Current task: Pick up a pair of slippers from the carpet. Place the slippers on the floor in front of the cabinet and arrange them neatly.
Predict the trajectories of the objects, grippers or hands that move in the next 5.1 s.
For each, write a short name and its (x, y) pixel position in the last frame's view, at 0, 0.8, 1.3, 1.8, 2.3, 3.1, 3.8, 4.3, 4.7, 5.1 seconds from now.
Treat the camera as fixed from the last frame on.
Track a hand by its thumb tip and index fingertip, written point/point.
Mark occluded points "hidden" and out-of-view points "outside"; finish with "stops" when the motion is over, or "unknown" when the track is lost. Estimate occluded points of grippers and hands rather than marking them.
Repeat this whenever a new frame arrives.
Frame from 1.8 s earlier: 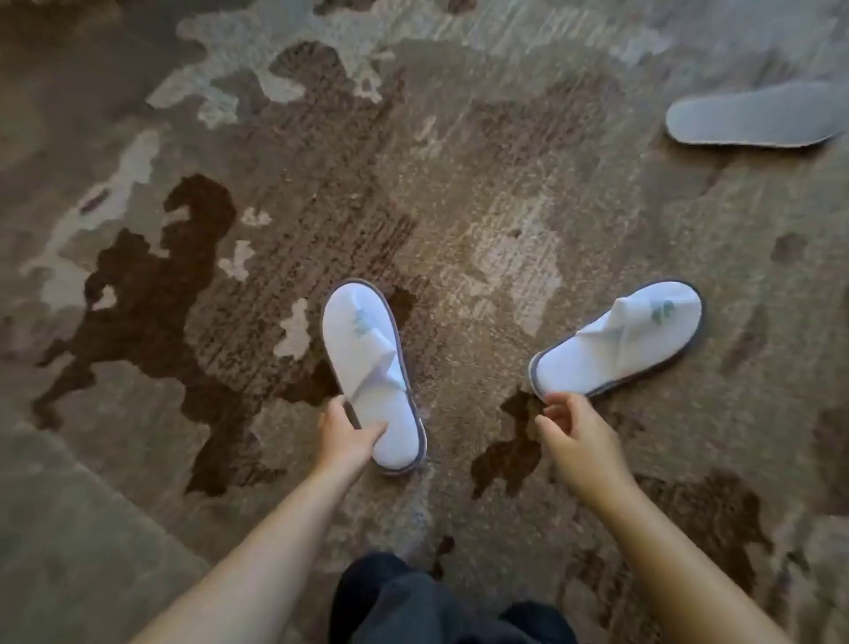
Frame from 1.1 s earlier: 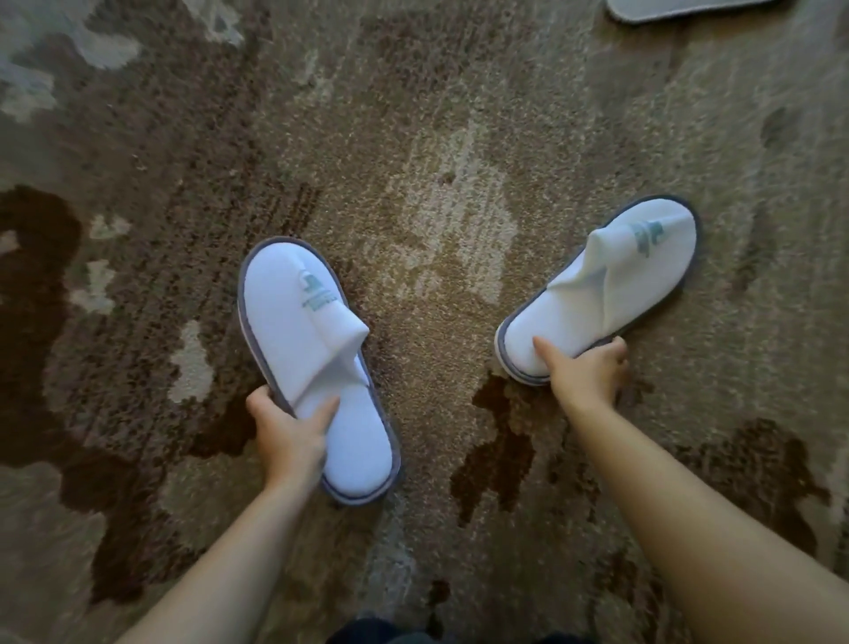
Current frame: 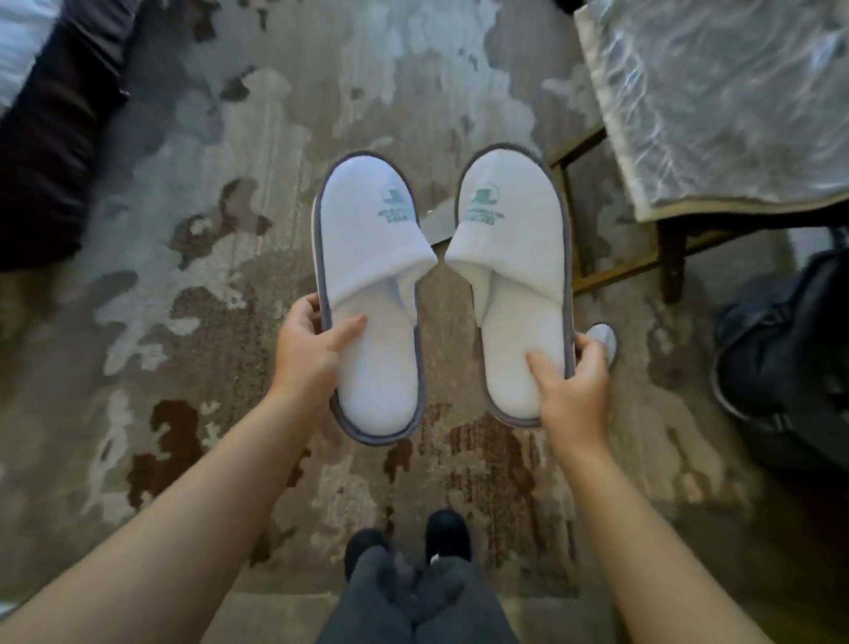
white slipper with green logo: (371, 297) outside hidden hidden hidden outside outside outside outside outside
white slipper with green logo: (515, 284) hidden hidden hidden hidden outside outside stops

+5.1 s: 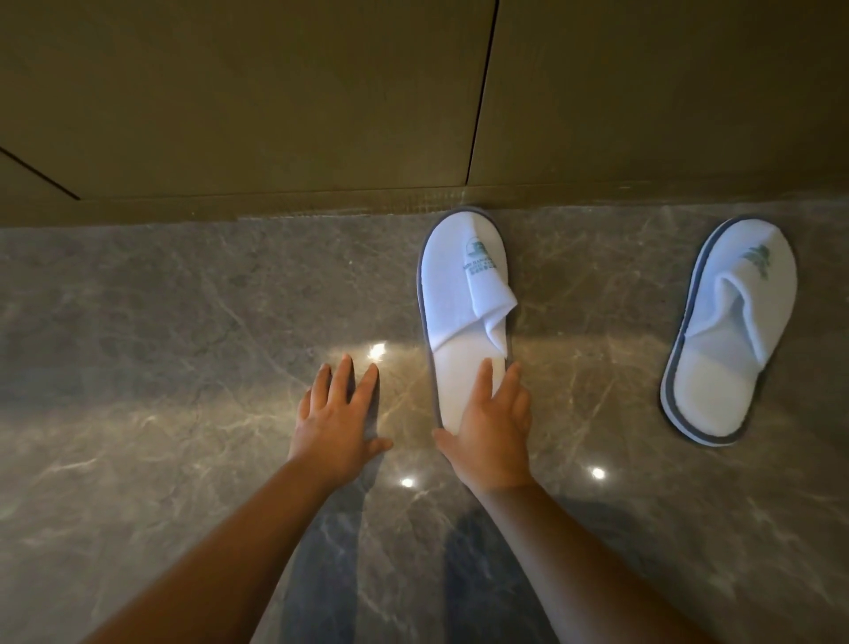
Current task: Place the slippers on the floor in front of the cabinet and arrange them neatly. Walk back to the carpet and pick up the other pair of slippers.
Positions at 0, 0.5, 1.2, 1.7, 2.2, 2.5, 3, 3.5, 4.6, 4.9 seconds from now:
white slipper with green logo: (731, 329) (731, 329) (628, 334) (586, 319) (598, 320) (609, 311) (609, 311) (609, 311) hidden hidden
left hand: (393, 432)/(369, 356) (504, 428)/(497, 357) (503, 432)/(500, 358) (506, 432)/(501, 358) (507, 433)/(501, 358) (520, 419)/(501, 350) unknown
right hand: (431, 418)/(488, 351) (607, 397)/(681, 366) (597, 434)/(671, 388) (558, 421)/(621, 369) (565, 420)/(631, 372) (597, 401)/(633, 360) unknown

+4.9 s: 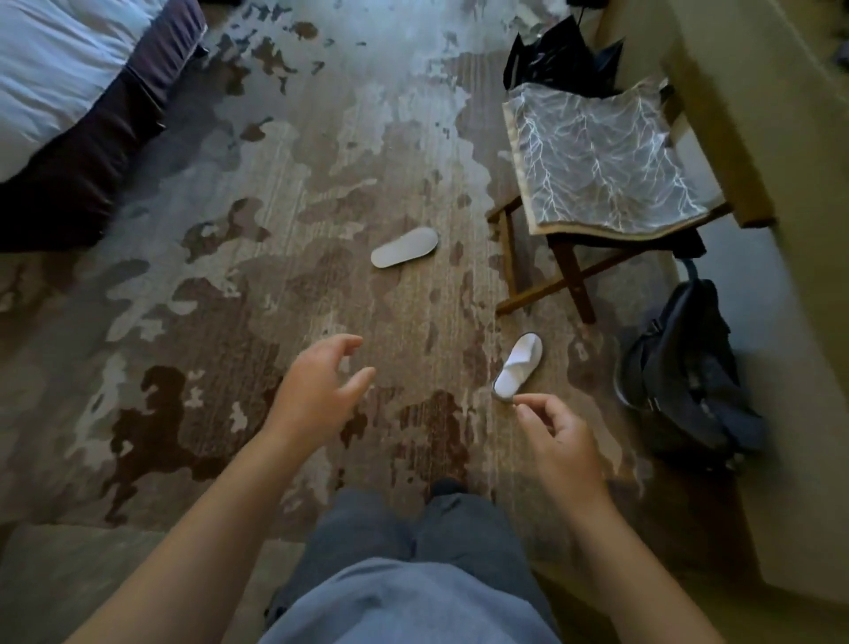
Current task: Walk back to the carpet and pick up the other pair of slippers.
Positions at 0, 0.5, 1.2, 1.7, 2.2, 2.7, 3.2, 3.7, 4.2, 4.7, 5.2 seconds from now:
white slipper with green logo: (405, 247) (405, 247) (405, 247) (410, 250) (453, 268) (474, 300) (475, 303) (471, 302) (438, 226) (422, 92) (452, 119)
white slipper with faint mark: (519, 365) (519, 365) (519, 365) (519, 365) (519, 365) (519, 365) (494, 343) (494, 347) (472, 260) (459, 126) (490, 188)
left hand: (372, 361)/(361, 328) (336, 190)/(329, 180) (385, 247)/(380, 233) (390, 265)/(385, 256) (436, 278)/(433, 272) (452, 308)/(451, 301) (451, 311)/(451, 303) (448, 310)/(447, 302) (420, 241)/(416, 234) (399, 114)/(391, 104) (396, 123)/(391, 102)
right hand: (517, 402)/(505, 399) (448, 165)/(441, 164) (422, 255)/(425, 254) (418, 288)/(429, 274) (460, 313)/(474, 309) (501, 356)/(517, 361) (483, 345)/(493, 343) (470, 351)/(500, 352) (446, 269)/(476, 268) (430, 135)/(466, 138) (427, 173)/(478, 201)

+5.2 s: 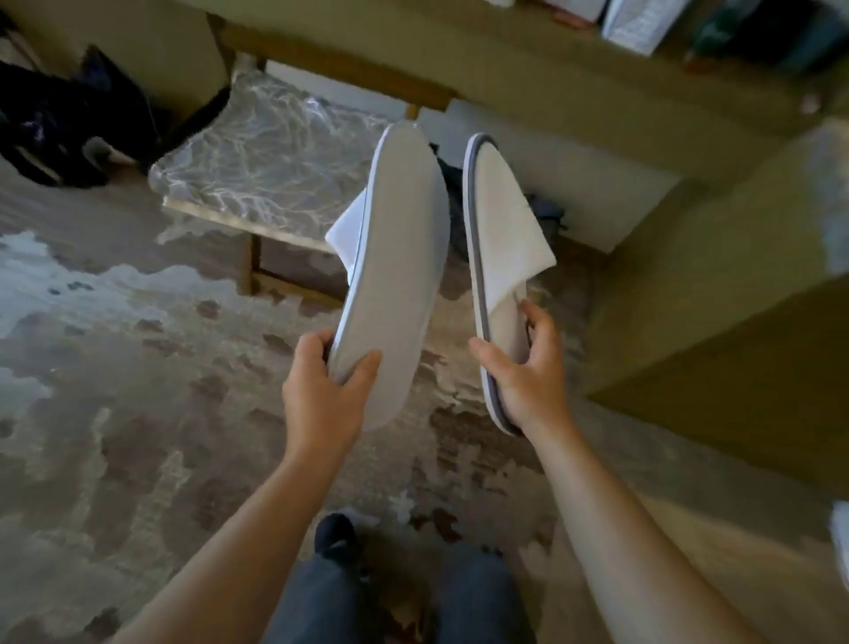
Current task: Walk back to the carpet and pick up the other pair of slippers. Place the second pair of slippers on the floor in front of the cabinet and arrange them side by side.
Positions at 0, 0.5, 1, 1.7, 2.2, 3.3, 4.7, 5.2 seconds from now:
white slipper with green logo: (391, 275) outside outside outside outside outside outside outside
white slipper with faint mark: (504, 279) outside outside hidden outside outside outside outside
left hand: (371, 344)/(344, 338) outside outside outside outside outside outside outside
right hand: (468, 335)/(515, 297) outside outside unknown

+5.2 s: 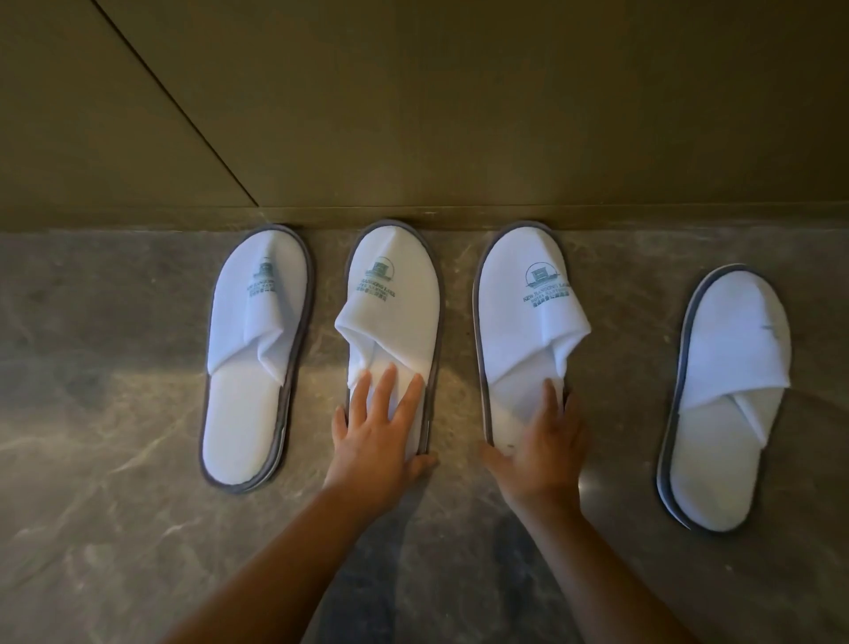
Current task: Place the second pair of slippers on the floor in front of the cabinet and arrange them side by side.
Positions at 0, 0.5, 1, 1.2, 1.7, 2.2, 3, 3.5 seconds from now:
white slipper with faint mark: (726, 397) (726, 397) (726, 397) (726, 397) (735, 388) (656, 359) (653, 348) (653, 349)
left hand: (437, 451)/(414, 369) (437, 451)/(411, 370) (437, 450)/(414, 368) (455, 443)/(431, 364) (547, 478)/(543, 390) stops
right hand: (470, 438)/(542, 373) (484, 448)/(554, 381) (479, 440)/(551, 374) (495, 437)/(563, 382) (630, 465)/(739, 436) (614, 456)/(683, 397) (617, 446)/(680, 386) (616, 447)/(681, 387)

